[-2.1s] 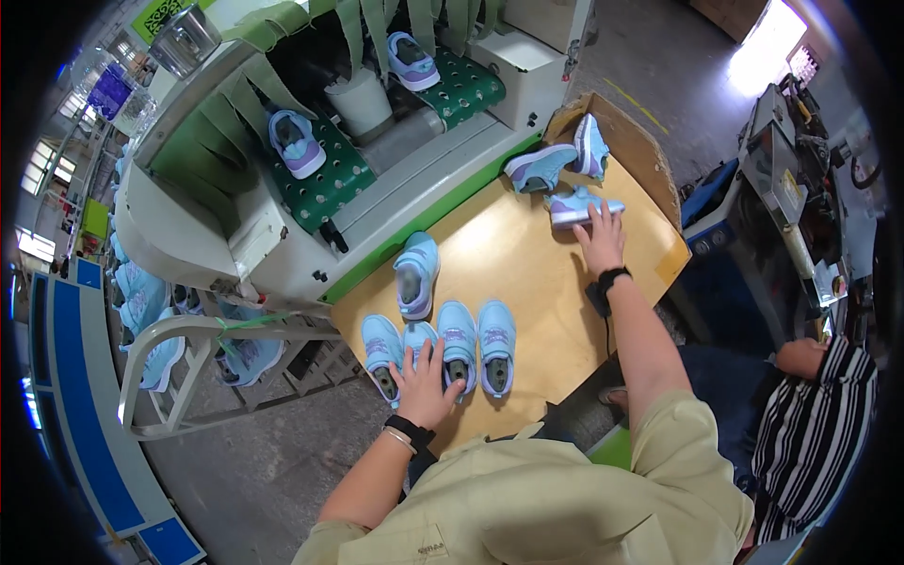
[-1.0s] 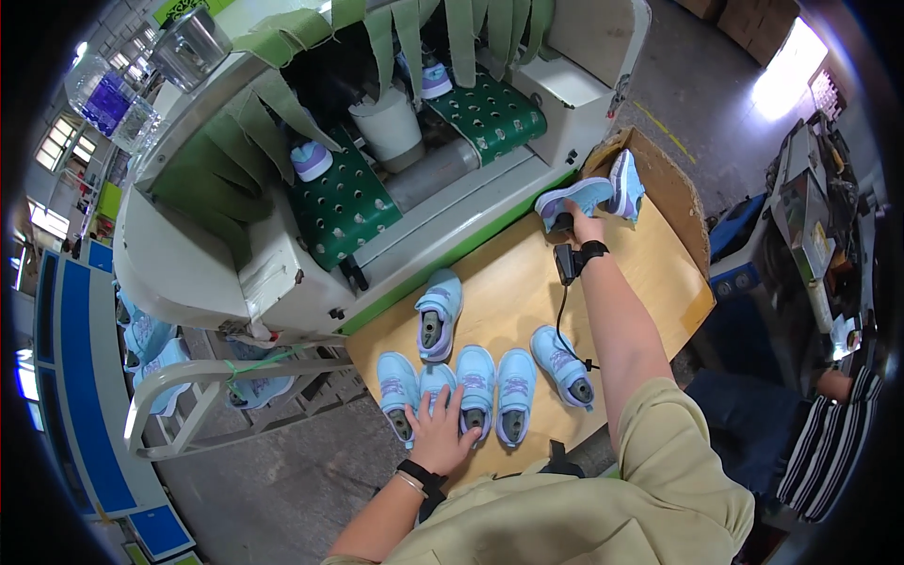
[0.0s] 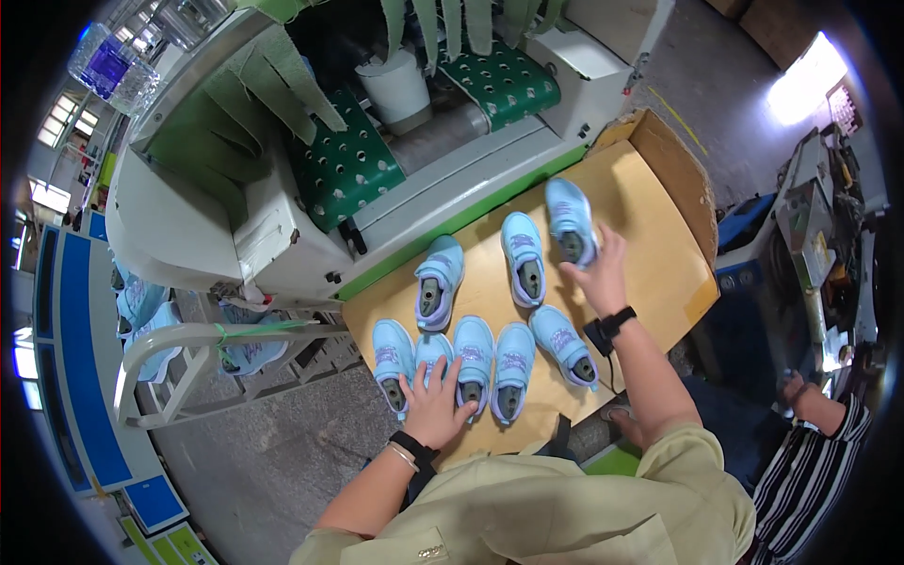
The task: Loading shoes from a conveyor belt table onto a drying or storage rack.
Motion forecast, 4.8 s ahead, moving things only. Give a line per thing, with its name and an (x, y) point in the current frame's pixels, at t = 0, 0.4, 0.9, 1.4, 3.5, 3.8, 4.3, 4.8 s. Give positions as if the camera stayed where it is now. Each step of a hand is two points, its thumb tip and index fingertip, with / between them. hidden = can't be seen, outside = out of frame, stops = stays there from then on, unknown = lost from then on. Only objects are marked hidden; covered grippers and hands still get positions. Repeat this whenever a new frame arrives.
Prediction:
light blue sneaker: (564, 346) (564, 346) (564, 341) (555, 368) (479, 54) (460, 57) stops
light blue sneaker: (569, 222) (551, 253) (525, 262) stops
light blue sneaker: hidden (646, 245) (646, 245) (585, 203) (287, 148) stops
light blue sneaker: hidden hidden hidden hidden (553, 227) (556, 228) (577, 273) (601, 342)
right hand: (570, 267)/(601, 225) (548, 285)/(567, 271) (559, 363)/(576, 315) (605, 214)/(617, 178) (503, 104)/(518, 51) (558, 271)/(574, 242) (585, 298)/(609, 272) (631, 302)/(645, 293)

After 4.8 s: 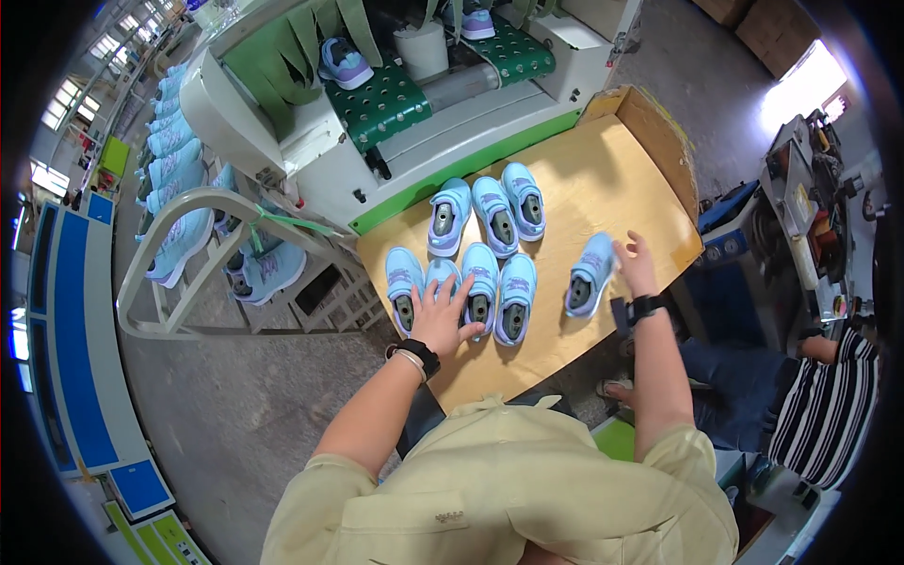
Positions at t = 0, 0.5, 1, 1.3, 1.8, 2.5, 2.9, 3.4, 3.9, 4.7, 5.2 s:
light blue sneaker: (590, 274) (548, 296) (547, 293) (548, 292) (549, 292) (549, 312) stops
light blue sneaker: hidden hidden hidden (686, 235) (686, 235) (590, 171) (611, 223) (578, 307) stops
left hand: (482, 327)/(471, 278) (450, 291)/(439, 262) (447, 326)/(435, 300) (451, 340)/(438, 309) (501, 341)/(481, 293) (493, 343)/(479, 304) (487, 349)/(472, 309) (465, 347)/(459, 307) (442, 335)/(442, 309) (446, 331)/(449, 304) (451, 321)/(450, 304)
right hand: (615, 241)/(627, 236) (530, 315)/(533, 295) (520, 313)/(531, 290) (523, 313)/(530, 294) (528, 318)/(534, 298) (569, 193)/(592, 167) (605, 254)/(625, 236) (552, 353)/(585, 331) (512, 468)/(513, 471) (497, 469)/(502, 469) (496, 469)/(498, 471)

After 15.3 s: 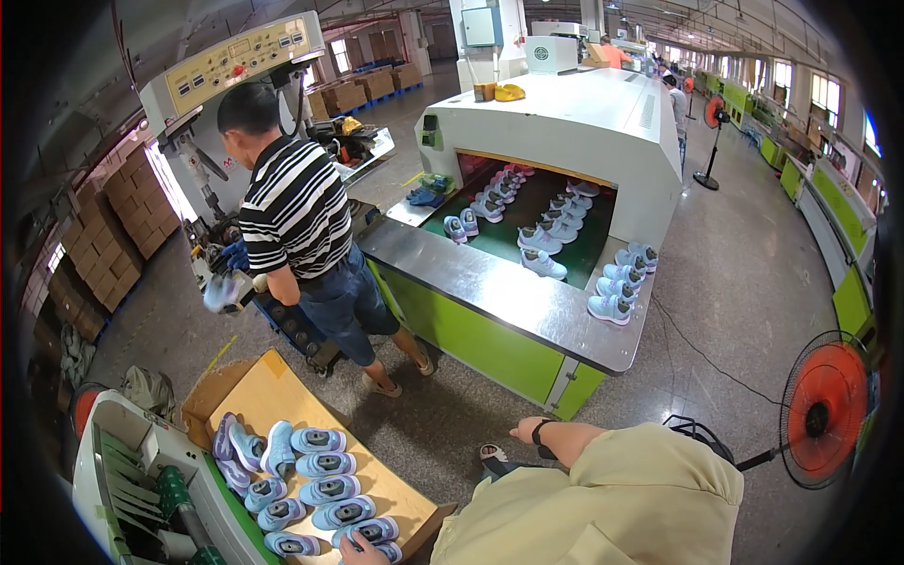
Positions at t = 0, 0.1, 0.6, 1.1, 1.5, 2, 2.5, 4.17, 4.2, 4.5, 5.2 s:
light blue sneaker: (318, 441) (318, 441) (318, 441) (318, 441) (318, 441) (318, 441) (318, 441) (147, 486) (149, 493) stops
light blue sneaker: (222, 292) (222, 292) (222, 292) (222, 292) (222, 292) (222, 292) (218, 379) (179, 562) stops
light blue sneaker: hidden hidden hidden hidden hidden hidden hidden (238, 428) (238, 428) (244, 435) (261, 428)
left hand: (355, 533)/(352, 538) (355, 533)/(351, 538) (354, 532)/(350, 538) (368, 530)/(356, 533) (367, 532)/(356, 535) (376, 537)/(356, 540) (361, 536)/(347, 546) (338, 552)/(326, 558) (346, 555)/(334, 561) (365, 557)/(355, 563) (347, 524)/(336, 530)
right hand: (507, 433)/(525, 436) (508, 432)/(525, 435) (516, 445)/(528, 437) (528, 433)/(542, 428) (492, 426)/(509, 423) (341, 397)/(335, 392) (272, 381)/(247, 362) (173, 505)/(151, 488) (177, 511)/(154, 495) (264, 454)/(257, 443) (282, 412)/(271, 408)

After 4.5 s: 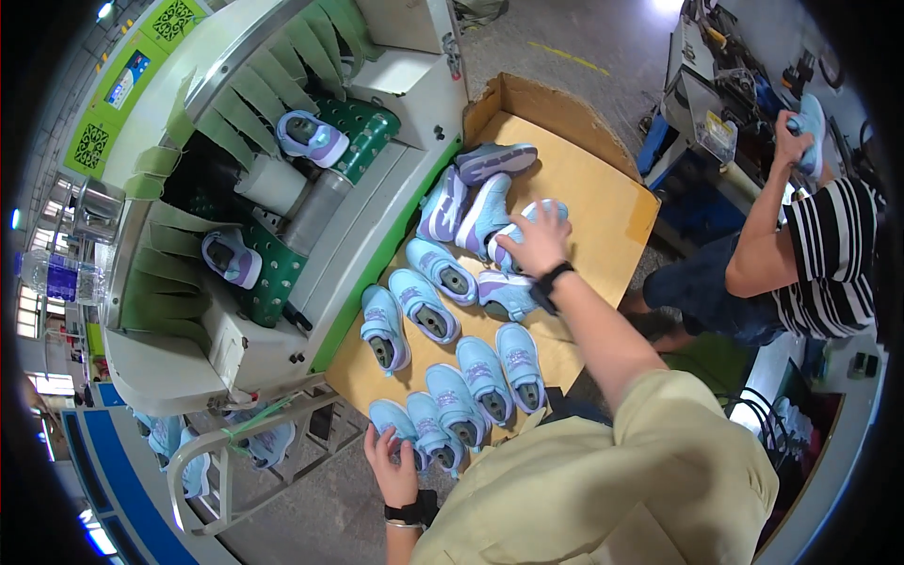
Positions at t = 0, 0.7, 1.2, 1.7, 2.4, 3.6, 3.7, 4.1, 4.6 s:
light blue sneaker: (520, 367) (520, 367) (520, 367) (520, 367) (520, 367) (520, 367) (520, 367) (518, 371) (521, 346)
light blue sneaker: (525, 233) (547, 253) (508, 439) (390, 408) (231, 303) (213, 288) stops
light blue sneaker: (507, 295) (507, 295) (534, 289) (559, 283) (533, 296) (285, 145) stops
light blue sneaker: hidden hidden hidden (595, 148) (595, 148) (586, 244) (588, 276) (439, 425) (278, 291)
left hand: (407, 445)/(393, 431) (446, 439)/(431, 422) (478, 412)/(478, 363) (362, 396)/(418, 370) (248, 317)/(279, 283) (383, 424)/(397, 416) (392, 415)/(406, 405) (403, 408)/(457, 367) (259, 302)/(298, 267)
right hand: (503, 243)/(515, 220) (577, 253)/(577, 233) (505, 355)/(484, 318) (591, 255)/(592, 243) (564, 307)/(559, 266) (588, 269)/(599, 245) (592, 291)/(598, 269) (520, 379)/(522, 327) (546, 371)/(533, 335)

